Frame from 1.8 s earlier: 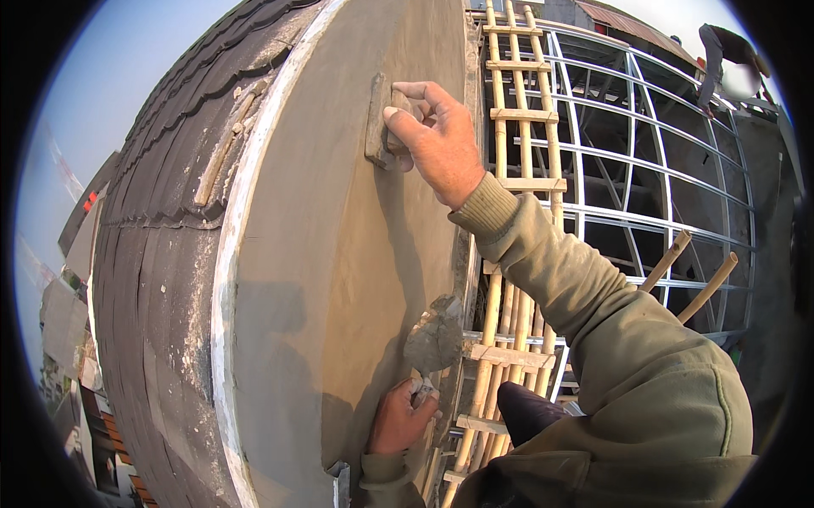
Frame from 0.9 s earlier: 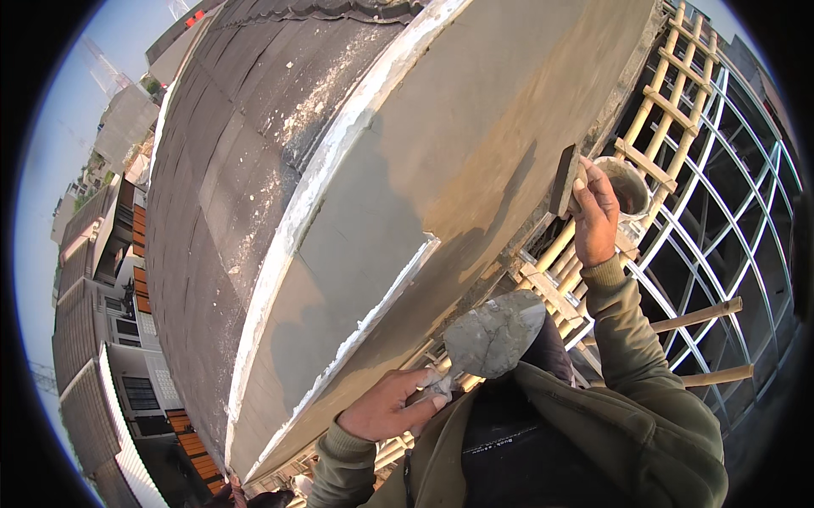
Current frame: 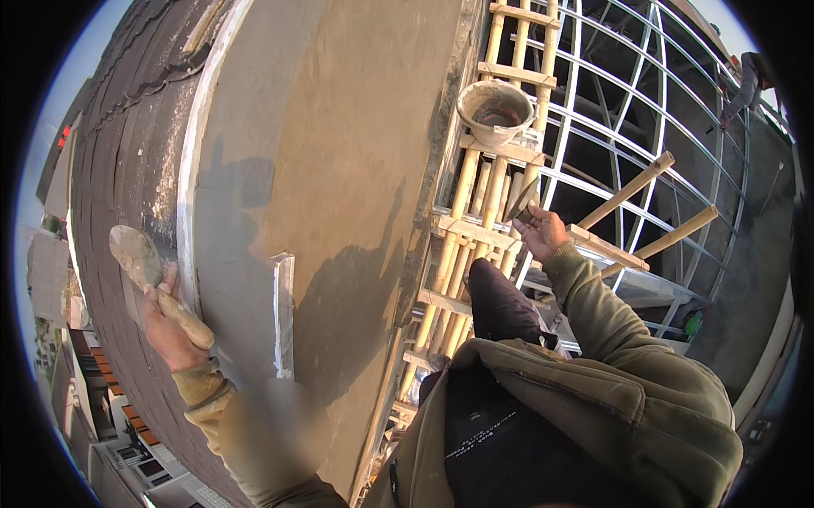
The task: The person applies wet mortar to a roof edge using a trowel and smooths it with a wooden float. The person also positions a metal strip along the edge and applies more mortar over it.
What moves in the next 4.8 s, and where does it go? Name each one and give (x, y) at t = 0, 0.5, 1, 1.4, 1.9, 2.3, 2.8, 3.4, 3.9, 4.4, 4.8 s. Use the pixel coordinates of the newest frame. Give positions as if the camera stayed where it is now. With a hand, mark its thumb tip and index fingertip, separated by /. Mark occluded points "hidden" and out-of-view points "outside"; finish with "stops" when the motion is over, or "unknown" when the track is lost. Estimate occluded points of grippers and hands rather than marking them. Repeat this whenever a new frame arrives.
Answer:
wooden float: (524, 202) (564, 271) (421, 231) (308, 203) (137, 220) (138, 213) (357, 203) (339, 216) (299, 196) (276, 201) (258, 206)
steel trowel with wooden handle: (147, 273) (150, 265) (158, 254) (156, 248) (155, 255) (156, 248) (155, 253) (153, 257) (153, 259) (156, 253) (156, 249)
left hand: (150, 284)/(167, 264) (150, 282)/(169, 261) (160, 267)/(179, 263) (161, 265)/(179, 258) (162, 267)/(182, 262) (167, 263)/(185, 254) (164, 265)/(181, 262) (163, 273)/(178, 268) (161, 274)/(176, 264) (160, 265)/(178, 254) (160, 259)/(180, 249)
right hand: (535, 208)/(527, 207) (569, 267)/(563, 267) (434, 241)/(422, 206) (351, 228)/(300, 215) (169, 204)/(128, 189) (146, 196)/(124, 192) (379, 204)/(334, 143) (368, 228)/(326, 197) (345, 223)/(295, 208) (314, 184)/(259, 178) (273, 188)/(241, 180)

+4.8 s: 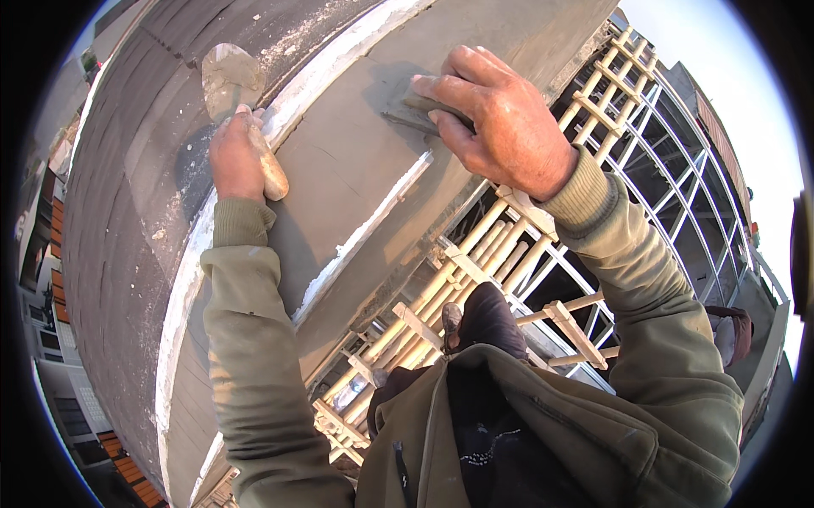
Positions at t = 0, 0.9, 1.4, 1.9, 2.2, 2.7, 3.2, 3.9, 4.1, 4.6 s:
wooden float: (426, 108) (451, 155) (507, 98) (602, 45) (607, 48) (649, 48) (587, 192) (571, 236) (565, 192) (552, 175)
steel trowel with wooden handle: (239, 99) (238, 99) (236, 103) (223, 115) (219, 129) (211, 115) (603, 67) (532, 182) (523, 177) (526, 177)
left hand: (238, 109)/(257, 118) (237, 116)/(255, 121) (213, 132)/(233, 141) (192, 166)/(211, 179) (197, 174)/(216, 185) (176, 166)/(205, 158) (600, 92)/(581, 99) (518, 178)/(507, 185) (511, 175)/(501, 183) (494, 213)/(490, 221)
right hand: (450, 103)/(431, 80) (455, 184)/(449, 145) (501, 122)/(515, 87) (610, 55)/(602, 41) (612, 54)/(601, 44) (656, 60)/(646, 53) (590, 193)/(585, 191) (571, 240)/(565, 245) (563, 198)/(566, 200) (563, 203)/(564, 200)

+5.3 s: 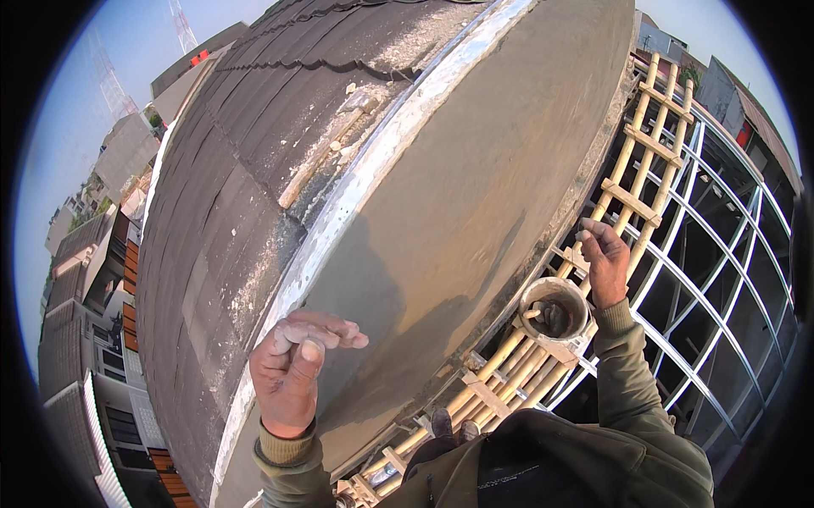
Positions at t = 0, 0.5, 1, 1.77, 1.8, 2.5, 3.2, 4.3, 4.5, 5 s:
long thin metal strip: (350, 171) (311, 213) (305, 238) (312, 223) (314, 221) (322, 220) hidden hidden hidden (317, 205)
long white-stained board: (324, 241) (324, 241) (324, 241) (324, 241) (324, 241) (324, 241) (313, 262) (297, 268) (300, 256) (316, 246)
left hand: (322, 344)/(337, 334) (267, 304)/(265, 303) (274, 303)/(269, 304) (275, 301)/(272, 308) (275, 301)/(273, 309) (279, 294)/(282, 305) (274, 278)/(276, 288) (259, 289)/(264, 295) (256, 293)/(268, 292) (274, 277)/(277, 285)
right hand: (583, 234)/(581, 225) (363, 131)/(368, 120) (359, 155)/(363, 123) (353, 176)/(380, 153) (353, 176)/(380, 154) (351, 165)/(382, 139) (359, 128)/(377, 100) (400, 140)/(353, 121) (397, 145)/(353, 124) (410, 154)/(371, 129)

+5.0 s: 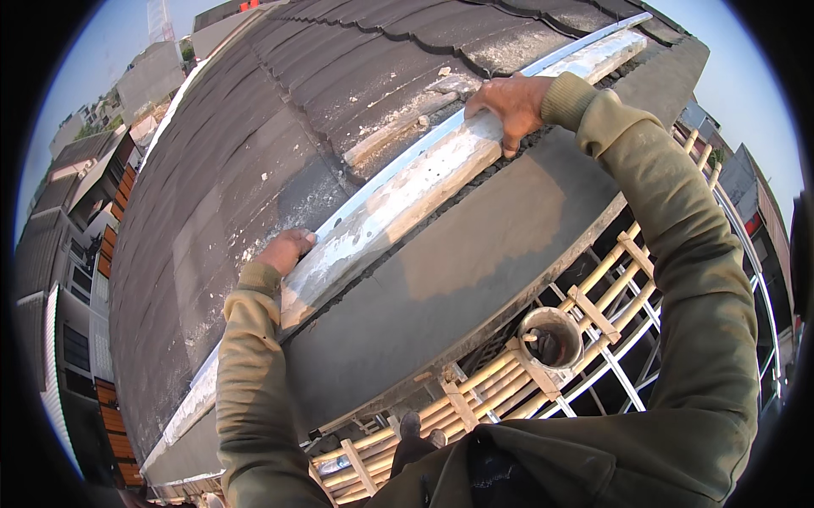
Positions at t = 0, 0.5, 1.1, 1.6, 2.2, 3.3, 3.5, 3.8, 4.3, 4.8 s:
long thin metal strip: (388, 171) (398, 129) (464, 113) (445, 115) (443, 120) (481, 110) (481, 110) (481, 110) (481, 110) (444, 114)
long white-stained board: (382, 213) (413, 200) (516, 164) (516, 164) (516, 164) (474, 139) (464, 144) (451, 145) (437, 164) (408, 171)
left hand: (311, 234)/(308, 243) (306, 225)/(288, 218) (327, 252)/(308, 243) (323, 233)/(312, 226) (324, 215)/(318, 212) (369, 264)/(352, 221) (368, 262)/(351, 219) (364, 257)/(345, 215) (367, 263)/(347, 213) (366, 237)/(347, 196)
right hand: (515, 155)/(477, 117) (505, 158)/(483, 115) (642, 163)/(644, 161) (662, 284)/(659, 285) (631, 319)/(629, 321) (627, 213)/(612, 208) (630, 214)/(614, 208) (633, 214)/(613, 207) (636, 211)/(611, 208) (637, 207)/(610, 203)

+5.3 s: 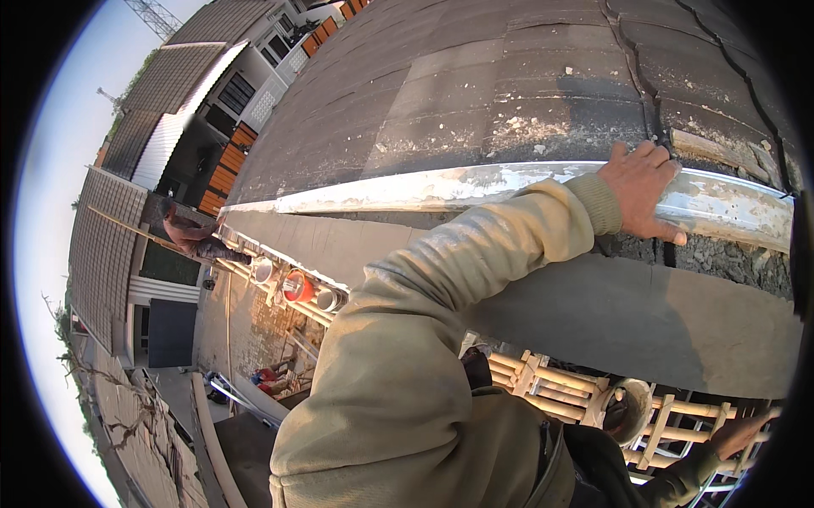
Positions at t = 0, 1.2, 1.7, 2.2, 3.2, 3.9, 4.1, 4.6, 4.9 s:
long white-stained board: (560, 182) (626, 175) stops
left hand: (675, 246)/(669, 168) (633, 261)/(613, 239) (555, 236)/(542, 232) (549, 235)/(534, 236) (466, 213)/(459, 202) (467, 203)/(461, 199) (448, 195)/(439, 191) (464, 201)/(449, 205) (476, 206)/(459, 204)

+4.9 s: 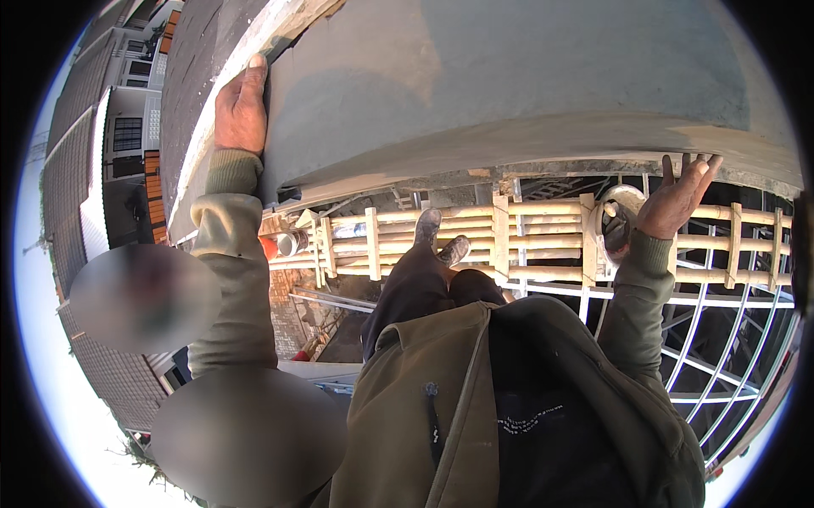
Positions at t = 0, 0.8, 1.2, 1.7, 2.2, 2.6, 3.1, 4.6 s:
wooden float: hidden hidden hidden hidden hidden (616, 236) (616, 236) (537, 229)
mortar bucket: (619, 226) (619, 226) (619, 226) (619, 226) (619, 226) (619, 226) (617, 219) (531, 231)
left hand: (262, 58)/(270, 71) (260, 41)/(282, 63) (245, 63)/(270, 80) (210, 186)/(207, 176) (204, 163)/(211, 149) (235, 127)/(245, 120) (323, 105)/(322, 105) (310, 107)/(310, 112)
right hand: (705, 166)/(716, 159) (701, 158)/(717, 158) (511, 181)/(586, 158) (533, 108)/(572, 97) (438, 146)/(512, 142) (483, 173)/(535, 153) (603, 233)/(592, 237) (532, 228)/(541, 226)

